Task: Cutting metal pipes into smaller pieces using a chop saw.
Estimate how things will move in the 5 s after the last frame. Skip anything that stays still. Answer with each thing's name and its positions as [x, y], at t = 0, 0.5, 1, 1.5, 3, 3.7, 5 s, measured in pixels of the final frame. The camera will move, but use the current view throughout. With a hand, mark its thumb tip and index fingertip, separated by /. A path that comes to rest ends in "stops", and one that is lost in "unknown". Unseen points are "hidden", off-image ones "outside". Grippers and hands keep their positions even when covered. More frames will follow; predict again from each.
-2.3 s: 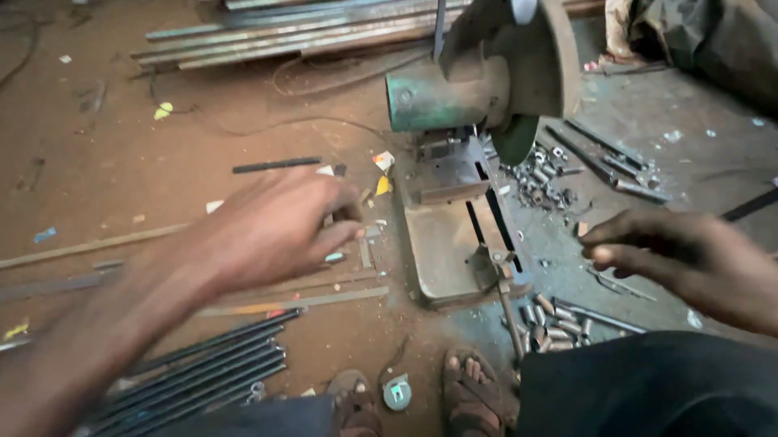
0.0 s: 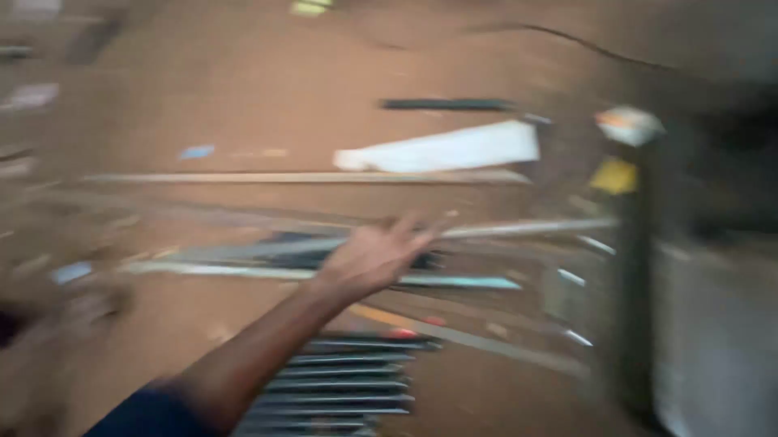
grey steel pipe: [468, 231] [634, 304] [618, 298] [649, 284] [635, 293] stops
left hand: [395, 267]/[421, 234] [584, 337]/[574, 282] [577, 343]/[553, 316] [621, 323]/[574, 322] [619, 324]/[570, 329] [619, 324]/[571, 334] [618, 323]/[568, 324]

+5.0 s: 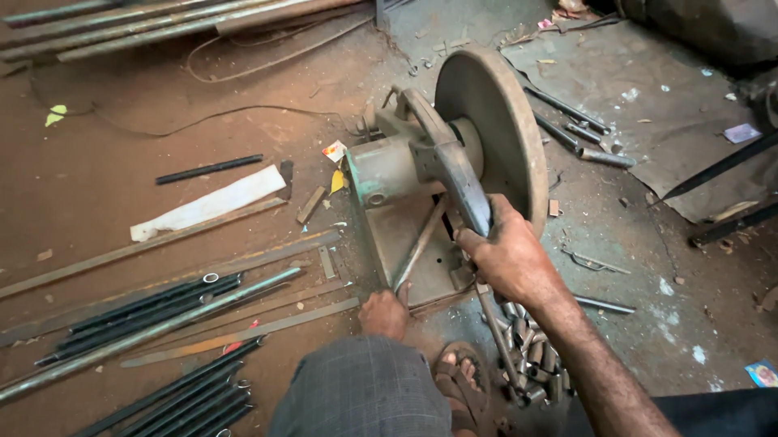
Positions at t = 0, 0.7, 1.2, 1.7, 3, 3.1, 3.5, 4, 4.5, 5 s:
left hand: [407, 283]/[390, 300] [405, 288]/[390, 302] [403, 287]/[391, 309] [405, 288]/[391, 308] [405, 300]/[395, 302] [407, 296]/[396, 303] [411, 291]/[399, 307] [408, 281]/[394, 299] stops
right hand: [460, 236]/[478, 209] [453, 239]/[470, 217] [460, 240]/[476, 215] [458, 240]/[475, 215] [460, 245]/[476, 222] [456, 247]/[471, 228] [454, 244]/[466, 225] [450, 239]/[467, 222] [459, 247]/[472, 228] [464, 261]/[474, 236]

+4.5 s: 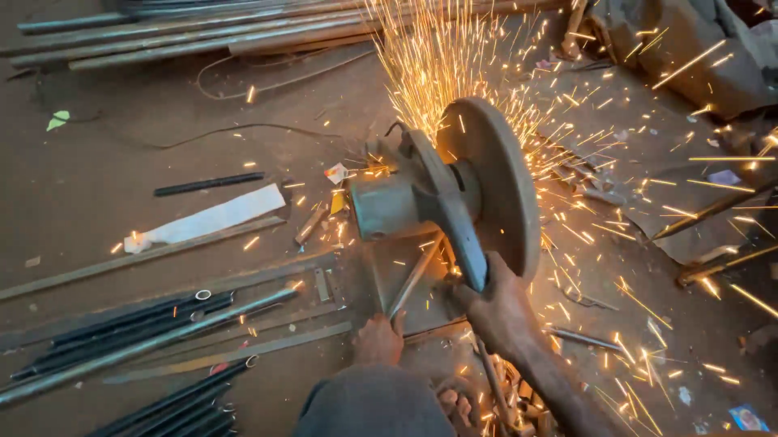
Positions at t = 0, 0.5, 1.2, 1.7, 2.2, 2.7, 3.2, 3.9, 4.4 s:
grey steel pipe: [405, 291] [406, 290] [407, 298] [410, 320] [646, 278] outside [563, 345] [564, 313] [610, 343]
green and grey chop saw: [435, 197] [438, 203] [443, 201] [472, 135] [472, 135] [488, 139] [488, 141] [479, 142] [475, 148]
left hand: [401, 311]/[384, 328] [401, 311]/[383, 329] [400, 322]/[385, 334] [392, 348]/[378, 354] [459, 253]/[432, 217] [482, 134]/[510, 31] [508, 129]/[494, 50] [493, 104]/[479, 44] [483, 113]/[483, 52]
right hand: [455, 287]/[468, 268] [459, 302]/[469, 276] [464, 276]/[477, 251] [505, 249]/[494, 256] [692, 196]/[682, 210] outside/[766, 151] [528, 273]/[518, 280] [521, 279]/[528, 249] [547, 286]/[523, 248]

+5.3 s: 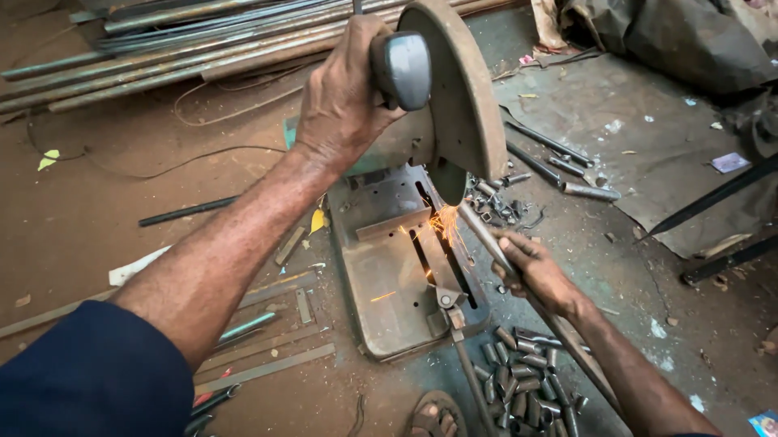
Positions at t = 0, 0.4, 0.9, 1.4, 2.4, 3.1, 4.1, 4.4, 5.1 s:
grey steel pipe: [553, 324] [542, 321] [552, 327] [480, 249] [296, 405] [289, 408] [311, 382] [320, 383] [288, 409]
green and grey chop saw: [419, 127] [417, 130] [418, 127] [377, 160] stops
round tape measure: hidden hidden outside outside outside outside [283, 404] [298, 395] [334, 367]
left hand: [413, 91]/[385, 34] [413, 100]/[385, 27] [411, 113]/[380, 19] [336, 374]/[344, 287] [308, 421]/[289, 387] outside/[384, 420] [297, 392]/[289, 381] [310, 385]/[303, 376] [343, 356]/[341, 353]
right hand: [505, 245]/[486, 234] [498, 259]/[482, 253] [518, 257]/[504, 270] unknown

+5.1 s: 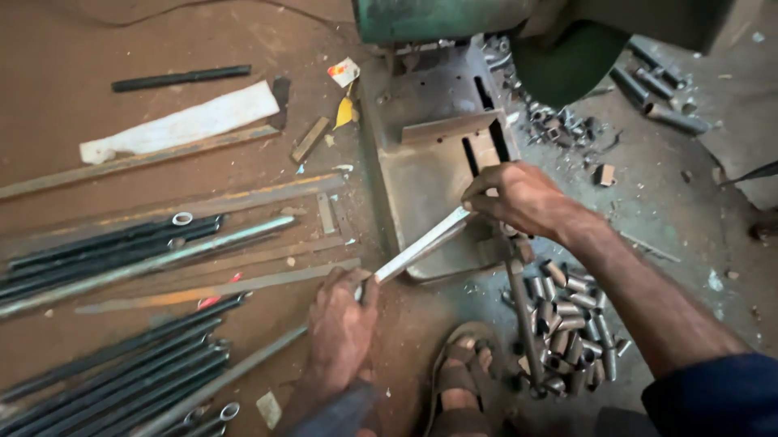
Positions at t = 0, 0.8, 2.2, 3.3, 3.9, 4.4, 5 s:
grey steel pipe: [304, 329] [302, 329] [301, 329] [299, 323] [305, 244] [333, 158] [323, 169]
green and grey chop saw: [523, 17] [523, 17] [523, 17] [523, 17] [523, 17] [513, 53] [505, 82]
round tape measure: [360, 291] [364, 291] [364, 292] [376, 307] [406, 323] stops
left hand: [376, 282]/[371, 278] [370, 283]/[362, 279] [368, 281]/[362, 282] [400, 308]/[364, 261] [363, 231]/[353, 218] [403, 157]/[387, 148] [405, 162]/[382, 162]
right hand: [469, 209]/[464, 202] [496, 272]/[489, 267] [449, 250]/[449, 239] [455, 311]/[445, 289] unknown

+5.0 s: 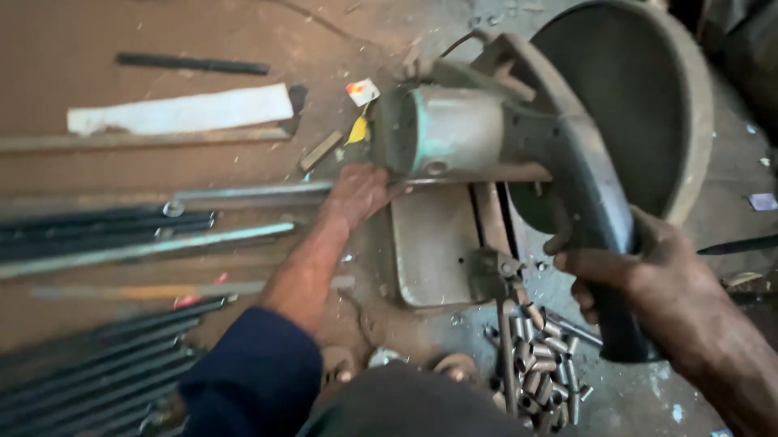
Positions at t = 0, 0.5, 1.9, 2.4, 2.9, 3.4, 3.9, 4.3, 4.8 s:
grey steel pipe: [326, 187] [322, 181] [313, 168] [329, 168] [324, 163] [365, 246] [434, 244] [440, 234] [431, 237]
green and grey chop saw: [541, 134] [537, 149] [543, 112] [535, 125] [536, 133] outside outside outside [548, 103]
left hand: [408, 189]/[382, 185] [413, 187]/[384, 177] [373, 177]/[368, 169] [394, 178]/[390, 160] [382, 172]/[382, 164] [417, 233]/[382, 224] [407, 274]/[391, 267] [418, 270]/[398, 283] [420, 267]/[403, 283]
right hand: [565, 267]/[571, 238] [566, 271]/[570, 258] [540, 242]/[547, 235] [533, 259]/[539, 239] [526, 275]/[539, 239] outside/[706, 32] [710, 57]/[697, 84] [695, 80]/[684, 101] [574, 210]/[579, 175]

